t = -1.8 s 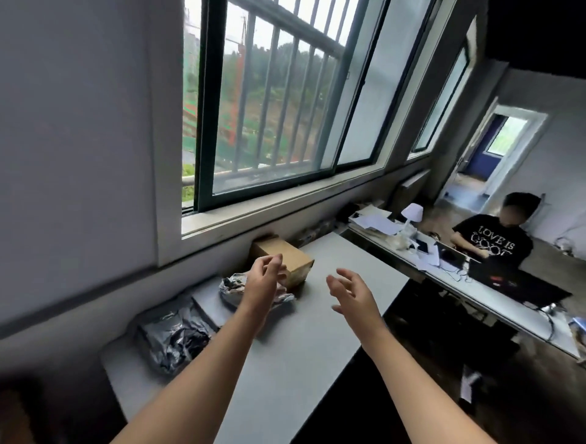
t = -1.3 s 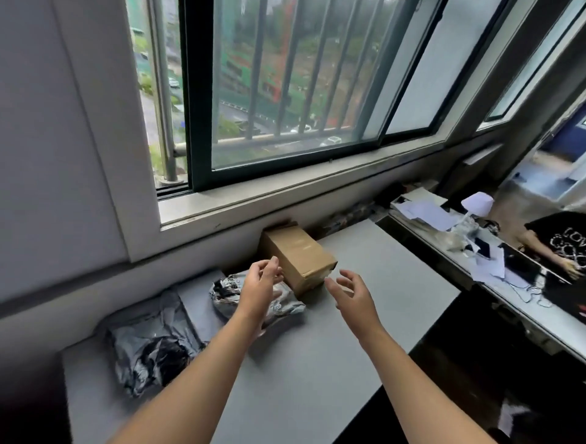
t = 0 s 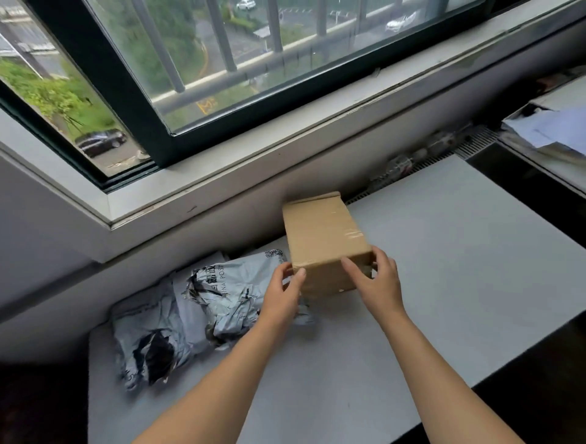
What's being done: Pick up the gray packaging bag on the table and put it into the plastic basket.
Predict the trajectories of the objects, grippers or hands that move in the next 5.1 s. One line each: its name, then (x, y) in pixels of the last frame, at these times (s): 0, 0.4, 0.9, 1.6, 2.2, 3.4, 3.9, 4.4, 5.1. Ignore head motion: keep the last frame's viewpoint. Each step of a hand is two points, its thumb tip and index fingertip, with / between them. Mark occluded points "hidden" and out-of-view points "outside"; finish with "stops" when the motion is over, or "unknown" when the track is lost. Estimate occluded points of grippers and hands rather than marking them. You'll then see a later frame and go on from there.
brown cardboard box: (326, 242) (276, 307) hidden hidden hidden hidden hidden hidden hidden
left hand: (306, 267)/(299, 263) (228, 314)/(215, 295) unknown
right hand: (345, 260)/(362, 245) (301, 296)/(329, 272) unknown

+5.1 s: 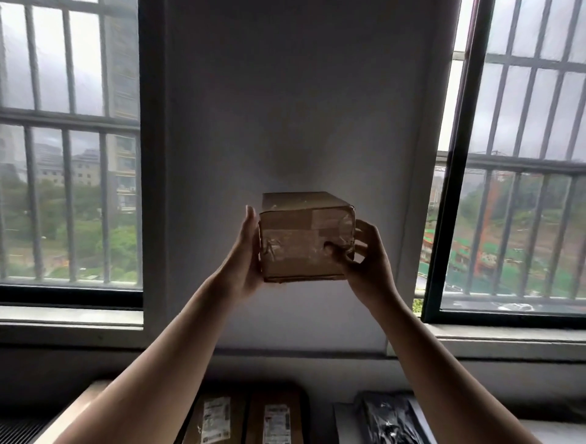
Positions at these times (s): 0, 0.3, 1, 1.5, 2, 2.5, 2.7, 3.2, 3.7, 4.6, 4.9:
brown cardboard box: (307, 238) (302, 248) (300, 233) (282, 254) (291, 273) (287, 274) (291, 293) (293, 261) (297, 260) (264, 361) (241, 381)
left hand: (251, 210)/(290, 222) (268, 226)/(290, 243) (270, 288)/(267, 237) (246, 299)/(262, 267) (243, 298)/(256, 264) (250, 262)/(261, 262) (254, 267)/(270, 268) (271, 282)/(256, 257) (272, 289)/(256, 256) (248, 361)/(236, 351) (225, 374)/(221, 365)
right hand: (325, 248)/(345, 224) (323, 257)/(341, 235) (324, 279)/(330, 257) (298, 283)/(318, 249) (353, 251)/(322, 258) (332, 271)/(327, 257) (349, 254)/(321, 269) (315, 297)/(325, 267) (317, 286)/(329, 273) (278, 365)/(283, 353) (254, 365)/(266, 365)

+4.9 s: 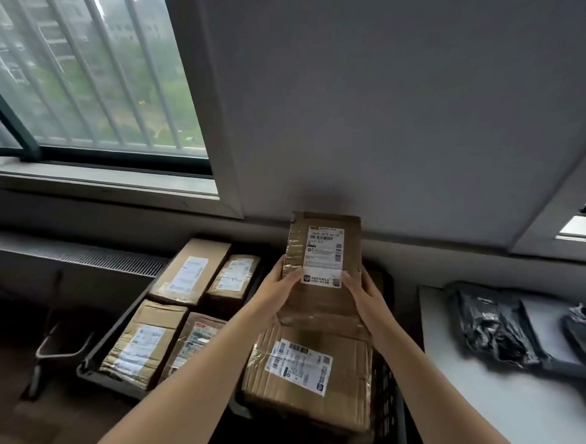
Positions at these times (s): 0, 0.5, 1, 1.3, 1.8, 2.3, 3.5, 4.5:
brown cardboard box: (321, 268) (310, 283) (308, 284) (301, 278) (305, 266) stops
light gray packaging bag with recycling logo: (577, 330) (577, 330) (577, 330) (577, 330) (577, 330) (577, 330) outside outside
left hand: (303, 266)/(298, 254) (284, 269)/(282, 263) (284, 277)/(273, 264) (309, 256)/(299, 240) (541, 301)/(513, 295) outside outside outside/(562, 306)
right hand: (339, 267)/(351, 258) (317, 271)/(324, 270) (313, 276)/(334, 276) (346, 268)/(363, 265) outside outside outside outside

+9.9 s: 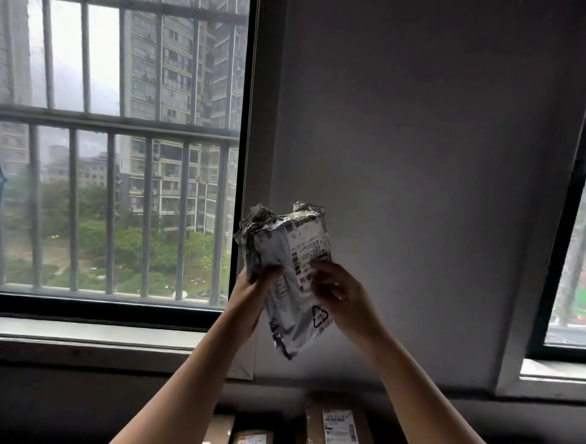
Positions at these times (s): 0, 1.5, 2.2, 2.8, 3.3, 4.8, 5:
light gray packaging bag with recycling logo: (293, 276) (293, 290) (288, 256) (310, 289) (410, 376) outside outside
left hand: (286, 274)/(287, 261) (275, 248)/(254, 219) (262, 247)/(259, 247) (290, 290)/(286, 278) (385, 374)/(382, 367) (386, 443)/(381, 437) outside/(380, 438)
right hand: (311, 288)/(308, 266) (313, 305)/(316, 282) (311, 303)/(314, 291) (335, 289)/(324, 283) (441, 381)/(424, 390) outside outside

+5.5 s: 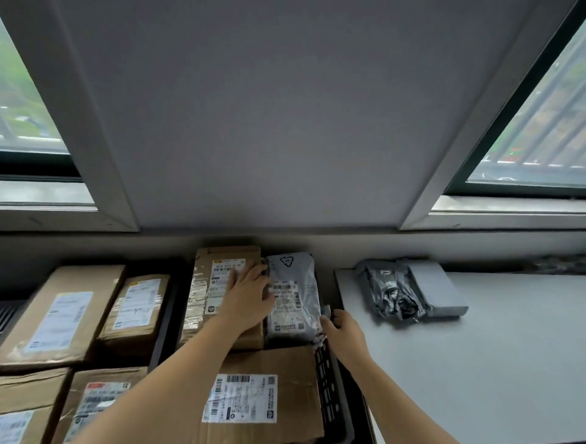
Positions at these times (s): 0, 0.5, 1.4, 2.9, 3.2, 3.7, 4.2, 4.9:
crumpled gray packaging bag with black opening: (391, 290) (391, 290) (396, 285) (390, 326) (377, 263) (328, 103) (279, 1) (226, 5)
left hand: (273, 288)/(275, 280) (366, 279)/(368, 282) (389, 303)/(376, 291) (367, 331)/(364, 321) (349, 265)/(349, 260) (288, 100)/(280, 87) (226, 27)/outside (163, 14)/outside
right hand: (321, 314)/(332, 310) (384, 299)/(386, 297) (410, 306)/(412, 307) (398, 349)/(407, 345) (391, 274)/(411, 261) (363, 129)/(361, 127) (321, 57)/(333, 16) (264, 71)/(278, 30)

